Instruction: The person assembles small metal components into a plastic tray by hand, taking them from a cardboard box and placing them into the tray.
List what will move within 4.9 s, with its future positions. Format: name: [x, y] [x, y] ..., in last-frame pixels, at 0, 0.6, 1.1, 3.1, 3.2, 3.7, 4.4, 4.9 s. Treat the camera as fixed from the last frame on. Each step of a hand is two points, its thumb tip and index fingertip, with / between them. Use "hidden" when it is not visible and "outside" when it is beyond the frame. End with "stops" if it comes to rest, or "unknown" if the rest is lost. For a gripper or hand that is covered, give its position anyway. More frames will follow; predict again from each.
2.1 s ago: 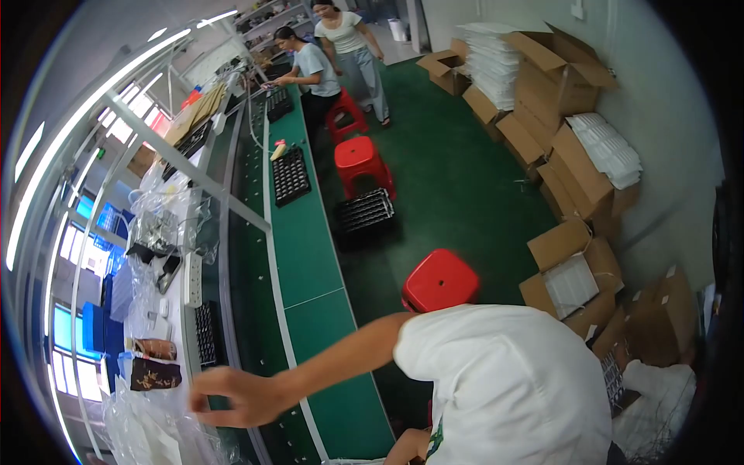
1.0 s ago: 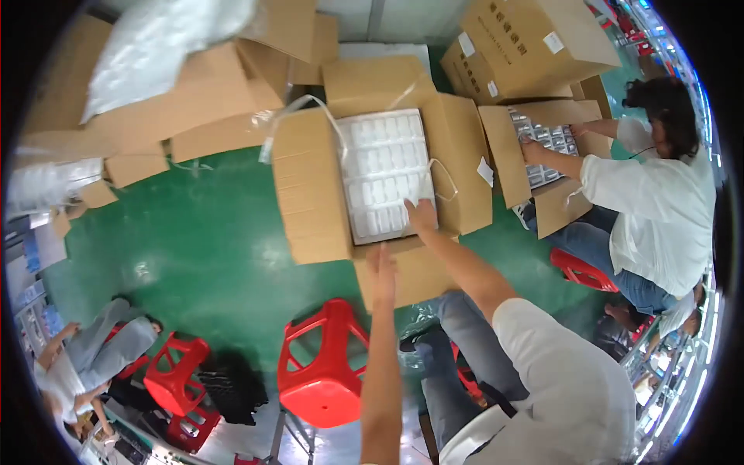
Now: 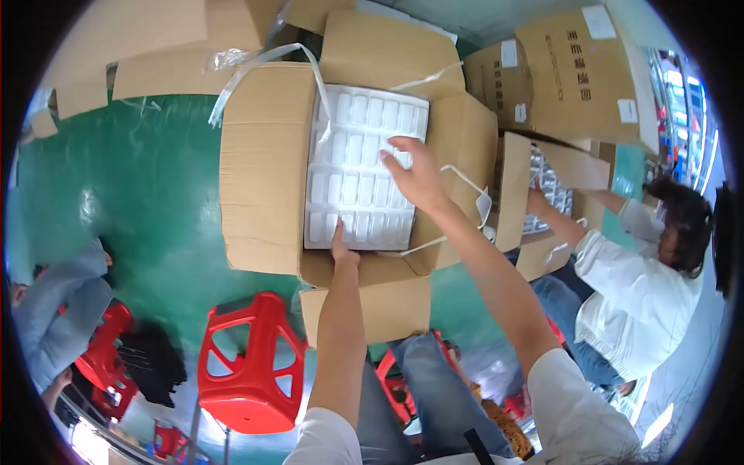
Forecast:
white plastic cover tray: [365, 170] [368, 165] [364, 164] [272, 366] [270, 419] outside outside outside
left hand: [340, 219]/[343, 224] [344, 224]/[346, 223] [346, 230]/[346, 230] [309, 437]/[298, 420] [311, 454]/[302, 438] outside outside outside
right hand: [383, 157]/[391, 143] [367, 121]/[363, 98] [352, 117]/[361, 100] [190, 317]/[190, 289] [197, 411]/[191, 386] outside/[255, 464] [264, 463]/[253, 455] outside/[241, 462]

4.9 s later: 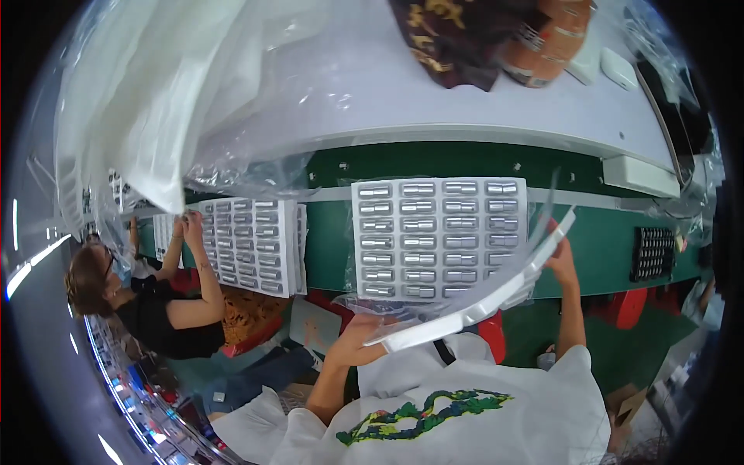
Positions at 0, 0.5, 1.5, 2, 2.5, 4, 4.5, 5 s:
white plastic cover tray: [494, 296] [433, 296] [421, 315] [417, 301] [395, 370] [139, 13] [133, 6] hidden
left hand: [394, 342]/[398, 324] [345, 332]/[335, 312] [410, 336]/[406, 339] [405, 318]/[404, 320] [385, 360]/[387, 350] [77, 83]/[88, 92] [67, 102]/[75, 67] unknown
right hand: [539, 262]/[547, 219] [496, 311]/[495, 259] [394, 307]/[392, 300] [398, 294]/[399, 287] [392, 338]/[388, 336] unknown

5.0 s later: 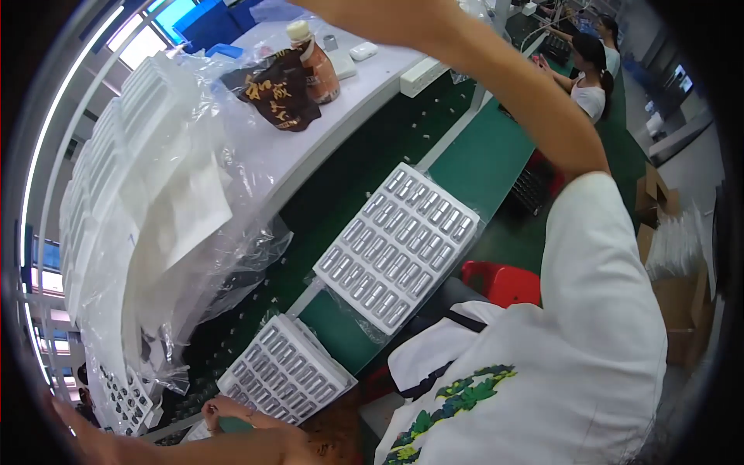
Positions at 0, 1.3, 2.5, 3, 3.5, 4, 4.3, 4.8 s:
silver metal cylinder: hidden [386, 210] [368, 206] [372, 222] [425, 220] [438, 224] [441, 224] [375, 143]
small dark metal insert: hidden hidden [403, 135] [423, 158] [459, 200] [460, 214] [461, 219] hidden
right hand: outside [466, 171]/[462, 162] [405, 134]/[399, 130] [428, 159]/[418, 152] [463, 205]/[460, 193] [465, 217]/[462, 210] [464, 216]/[461, 211] [391, 151]/[384, 143]

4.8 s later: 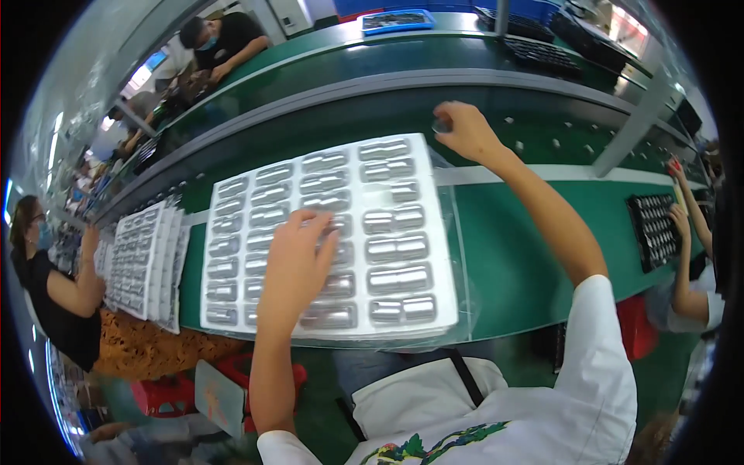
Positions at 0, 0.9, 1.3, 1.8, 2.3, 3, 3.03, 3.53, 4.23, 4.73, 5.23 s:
silver metal cylinder: [334, 223] [333, 263] [345, 273] [395, 266] [404, 264] [383, 261] [386, 261] [403, 262] [412, 275] [439, 203] [453, 161]
small dark metal insert: hidden hidden [437, 101] [460, 214] [433, 240] [402, 264] [405, 263] [399, 266] hidden hidden hidden
left hand: [336, 240]/[329, 220] [345, 281]/[331, 249] [353, 289]/[338, 247] [379, 279]/[387, 248] [398, 271]/[395, 242] [372, 271]/[373, 242] [370, 270]/[371, 241] [371, 267]/[365, 236] [429, 293]/[399, 248] [386, 246]/[376, 216] [382, 225]/[374, 203]
right hand: [443, 135]/[441, 117] [421, 131]/[433, 127] [440, 93]/[428, 96] [459, 204]/[444, 197] [443, 255]/[427, 207] [425, 280]/[416, 245] [423, 281]/[414, 248] [421, 283]/[416, 261] [427, 297]/[419, 288] [478, 139]/[465, 124] [458, 148]/[452, 134]

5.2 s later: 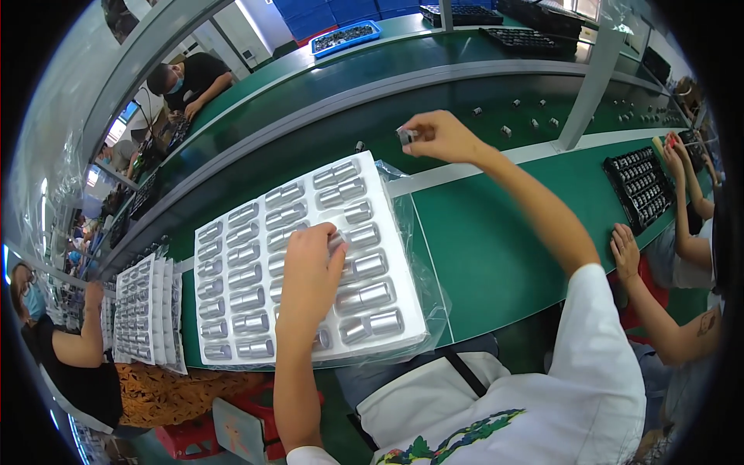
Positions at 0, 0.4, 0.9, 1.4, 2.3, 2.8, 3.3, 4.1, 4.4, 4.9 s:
silver metal cylinder: [401, 169] [409, 145] [409, 145] [409, 145] [409, 145] [409, 145] [409, 145] hidden hidden hidden
silver metal cylinder: [336, 241] [335, 240] [376, 270] [377, 272] [372, 277] [374, 298] [434, 128] hidden hidden [406, 159]
silver metal cylinder: hidden hidden hidden hidden hidden [371, 263] [371, 263] [351, 269] [354, 314] [369, 320]
small dark metal insert: [406, 136] [392, 175] [398, 256] [396, 262] [386, 273] [383, 315] hidden hidden hidden hidden
small dark metal insert: hidden hidden hidden hidden hidden hidden hidden [400, 136] [413, 176] [402, 310]
left hand: [344, 246]/[333, 226] [328, 237]/[333, 223] [350, 278]/[355, 256] [357, 282]/[358, 260] [356, 286]/[356, 264] [402, 311]/[371, 271] [363, 293]/[332, 255] [361, 282]/[348, 260] [362, 325]/[347, 298] [386, 330]/[364, 296]
right hand: [412, 154]/[404, 140] [407, 168]/[381, 167] [413, 270]/[372, 233] [409, 280]/[402, 249] [407, 283]/[385, 255] [403, 307]/[394, 293] [432, 142]/[438, 130] [405, 141]/[403, 131] [414, 177]/[396, 160] [419, 325]/[395, 295]

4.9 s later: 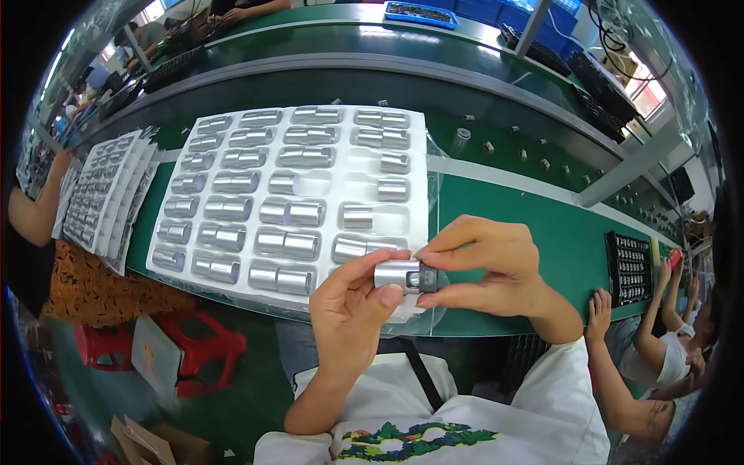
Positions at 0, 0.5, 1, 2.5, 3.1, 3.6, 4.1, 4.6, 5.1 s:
silver metal cylinder: [396, 276] [391, 288] [497, 116] [451, 121] [451, 121] [451, 121] [451, 121] [451, 121] hidden
silver metal cylinder: [357, 216] [357, 216] [362, 217] [390, 288] [383, 282] [379, 283] [468, 125] [448, 135] [448, 135]
silver metal cylinder: [350, 248] [350, 248] [350, 248] [350, 248] [350, 248] [350, 248] [350, 248] [349, 245] [362, 277]
small dark metal insert: [425, 278] [392, 312] hidden hidden hidden hidden hidden hidden hidden
small dark metal insert: hidden hidden hidden [420, 288] [402, 288] [396, 298] hidden hidden hidden
left hand: [398, 295]/[385, 249] [427, 317]/[408, 250] [366, 249]/[366, 207] [375, 283]/[387, 263] [362, 262]/[391, 259] [415, 296]/[398, 257] [367, 268]/[367, 236] [364, 252]/[359, 235] [340, 265]/[356, 233]
right hand: [432, 302]/[430, 258] [425, 315]/[417, 306] [488, 120]/[494, 109] [431, 305]/[426, 259] [409, 304]/[413, 271] [403, 312]/[408, 278] [464, 134]/[470, 113] [466, 147]/[469, 132] [491, 140]/[467, 122]

